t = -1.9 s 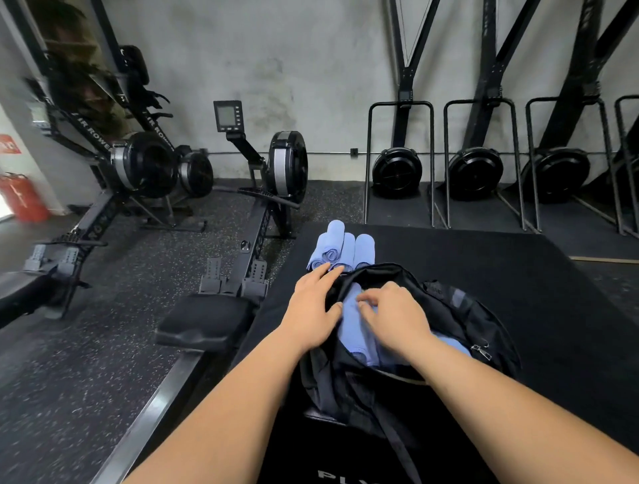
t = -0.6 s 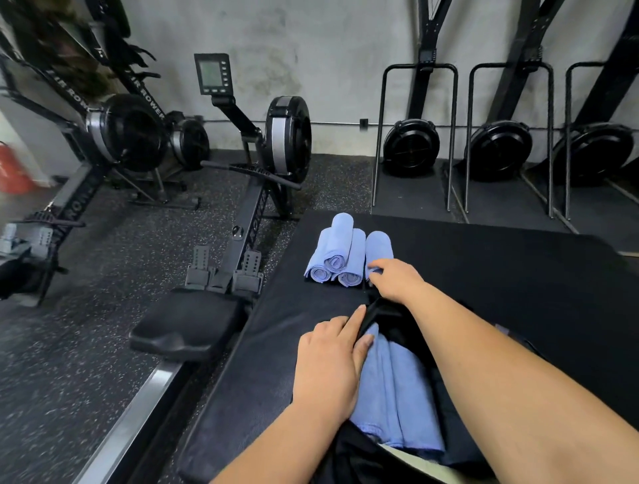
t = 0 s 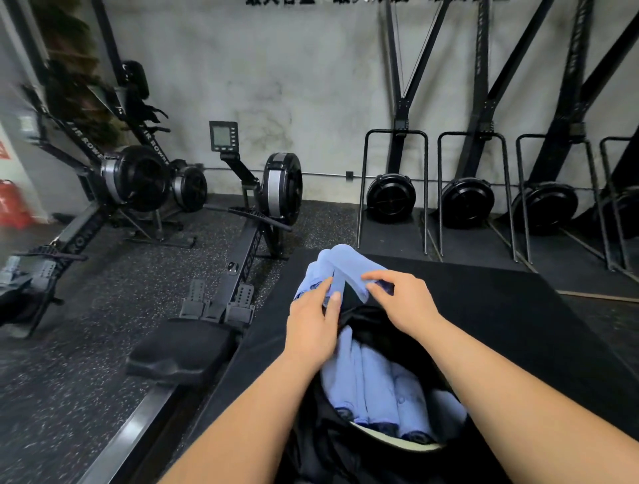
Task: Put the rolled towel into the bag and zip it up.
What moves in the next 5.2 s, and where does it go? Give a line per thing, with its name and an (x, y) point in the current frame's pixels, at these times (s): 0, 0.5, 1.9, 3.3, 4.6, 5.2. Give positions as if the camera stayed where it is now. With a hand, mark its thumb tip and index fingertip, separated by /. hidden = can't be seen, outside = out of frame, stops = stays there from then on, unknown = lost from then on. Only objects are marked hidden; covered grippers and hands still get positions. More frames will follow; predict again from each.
rolled blue towel: (356, 270) (349, 313) (372, 371) (372, 380) stops
rolled blue towel: (324, 264) (324, 264) (324, 264) (320, 268) (309, 276) (351, 308)
left hand: (337, 294)/(333, 284) (346, 323)/(345, 295) (369, 391)/(362, 362) (292, 313)/(298, 313) (294, 278)/(305, 291) (343, 317)/(336, 294)
right hand: (371, 287)/(363, 279) (368, 343)/(373, 344) (371, 371)/(367, 340) (322, 295)/(320, 273) (317, 294)/(315, 279) (367, 338)/(365, 322)

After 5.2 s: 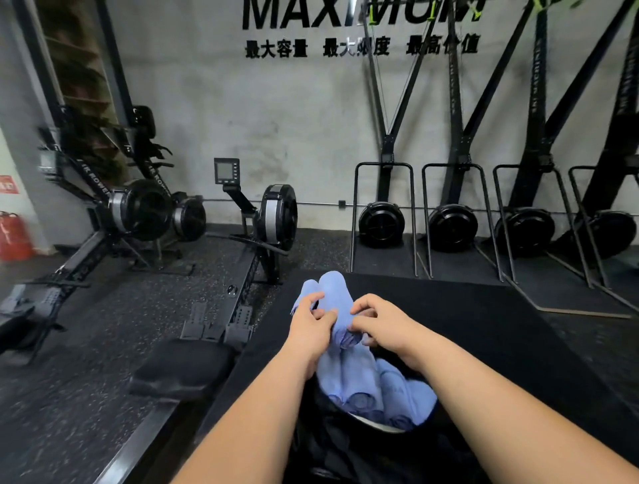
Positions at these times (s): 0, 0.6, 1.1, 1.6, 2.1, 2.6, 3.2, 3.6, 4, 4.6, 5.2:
rolled blue towel: (359, 379) (363, 375) (359, 363) (357, 367) stops
rolled blue towel: (339, 307) (412, 352) (387, 366) (382, 368) (389, 375) stops
rolled blue towel: (329, 298) (329, 298) (329, 298) (329, 298) (329, 298) (329, 298) (327, 298) (328, 299) (327, 297) (329, 287) (391, 310)
left hand: (333, 316)/(327, 298) (351, 357)/(368, 338) (368, 377)/(363, 349) (367, 381)/(363, 355) (353, 359)/(354, 340) (311, 333)/(309, 319) (307, 330)/(306, 331) (307, 331)/(307, 333) (298, 310)/(300, 316) (325, 286)/(330, 305) (389, 320)/(384, 294)
right hand: (353, 330)/(351, 318) (402, 345)/(413, 334) (378, 359)/(390, 349) (376, 366)/(385, 358) (384, 337)/(382, 333) (350, 302)/(349, 293) (320, 318)/(320, 306) (320, 318)/(321, 308) (324, 300)/(326, 293) (343, 297)/(338, 292) (400, 315)/(408, 318)

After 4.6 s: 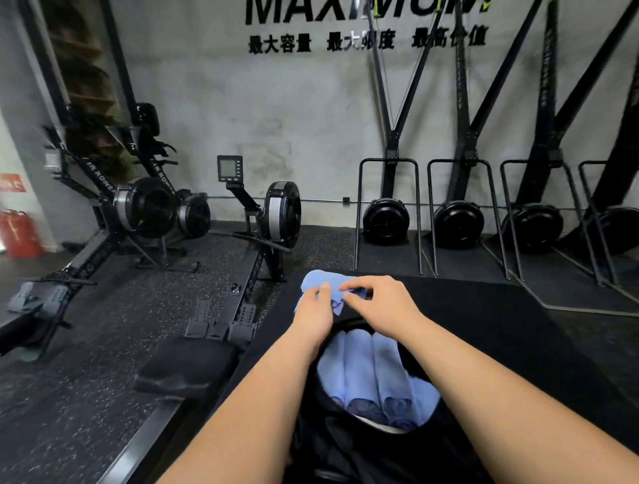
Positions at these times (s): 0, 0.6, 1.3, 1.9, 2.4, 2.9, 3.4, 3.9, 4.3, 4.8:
rolled blue towel: (332, 287) (398, 313) (437, 374) (421, 370) (421, 382) (427, 392) hidden hidden hidden hidden
left hand: (328, 286)/(333, 306) (393, 322)/(388, 295) (387, 356)/(388, 337) (397, 383)/(393, 356) (394, 380)/(390, 353) (353, 343)/(347, 317) (299, 328)/(289, 317) (294, 342)/(285, 335) (293, 344)/(285, 337) (286, 317)/(287, 317)
right hand: (346, 298)/(341, 293) (405, 317)/(413, 320) (434, 358)/(439, 363) (423, 361)/(427, 344) (409, 375)/(414, 350) (391, 332)/(394, 319) (322, 310)/(323, 297) (296, 315)/(301, 295) (300, 314)/(303, 303) (303, 298)/(310, 285)

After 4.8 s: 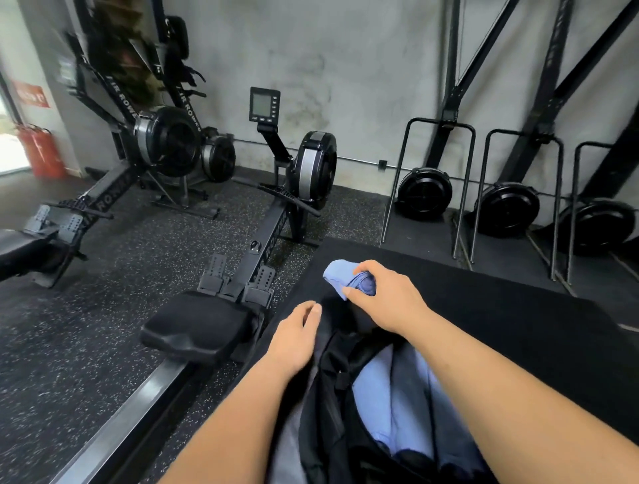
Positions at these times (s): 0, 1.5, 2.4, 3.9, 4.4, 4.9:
black duffel bag: (404, 419) (404, 419) (416, 422) (425, 430) (427, 431) (444, 445)
rolled blue towel: (350, 278) (413, 382) (412, 377) hidden hidden hidden
left hand: (318, 309)/(317, 306) (392, 367)/(399, 350) (391, 323)/(422, 303) (509, 450)/(499, 409) (520, 465)/(503, 406) (521, 461)/(509, 407)
right hand: (347, 291)/(356, 273) (428, 379)/(425, 342) (406, 389)/(408, 354) (579, 443)/(596, 450) (562, 434)/(555, 414) (564, 455)/(553, 420)

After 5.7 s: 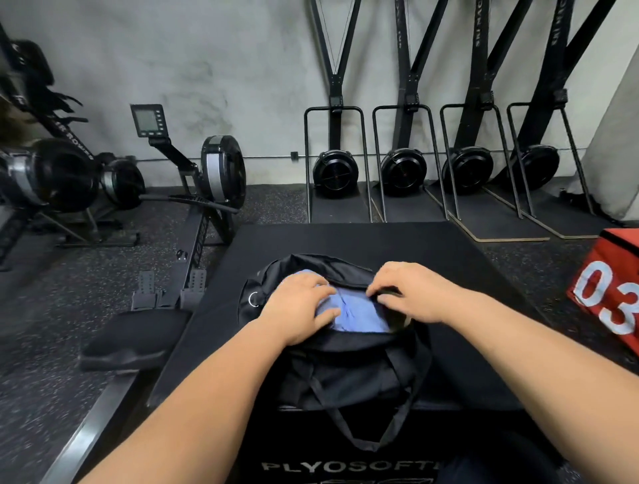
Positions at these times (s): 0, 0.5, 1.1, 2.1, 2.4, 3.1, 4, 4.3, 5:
black duffel bag: (337, 339) (332, 341) (331, 335) (323, 328) (319, 328) (322, 342) (328, 327) (326, 335) (329, 323)
left hand: (339, 311)/(333, 292) (323, 319)/(316, 286) (277, 310)/(275, 283) (250, 294)/(270, 251) (246, 300)/(268, 251) (276, 298)/(302, 263) (294, 259)/(323, 235) (293, 271)/(321, 249) (249, 283)/(241, 279)
right hand: (381, 302)/(368, 297) (325, 330)/(322, 295) (396, 279)/(364, 249) (291, 318)/(277, 290) (284, 326)/(266, 308) (305, 330)/(309, 287) (303, 296)/(310, 280) (311, 297)/(313, 274) (393, 281)/(406, 275)

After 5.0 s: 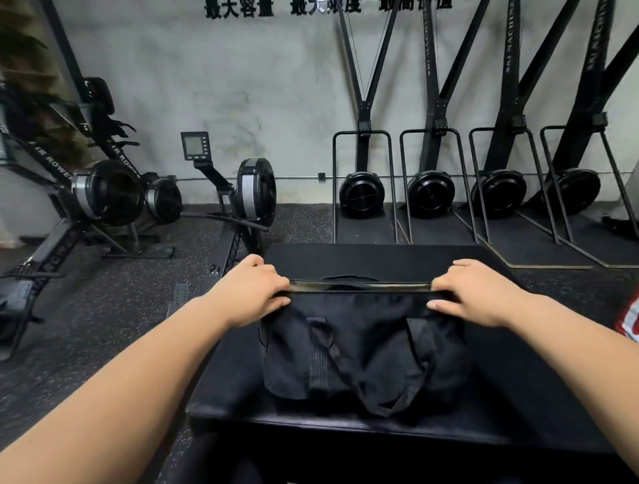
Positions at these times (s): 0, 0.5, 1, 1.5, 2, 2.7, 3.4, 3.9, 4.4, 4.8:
left hand: (288, 299)/(281, 294) (274, 299)/(285, 279) (275, 303)/(279, 283) (385, 291)/(378, 274) (454, 308)/(454, 282) (454, 300)/(454, 298) (414, 280)/(417, 288) (393, 280)/(395, 288) (343, 275)/(346, 283) (319, 279)/(323, 287)
right hand: (429, 303)/(441, 298) (441, 299)/(435, 292) (450, 299)/(442, 293) (456, 314)/(453, 300) (454, 317)/(460, 296) (469, 297)/(468, 287) (462, 309)/(459, 292) (409, 302)/(406, 278) (421, 299)/(414, 287) (371, 295)/(367, 287)

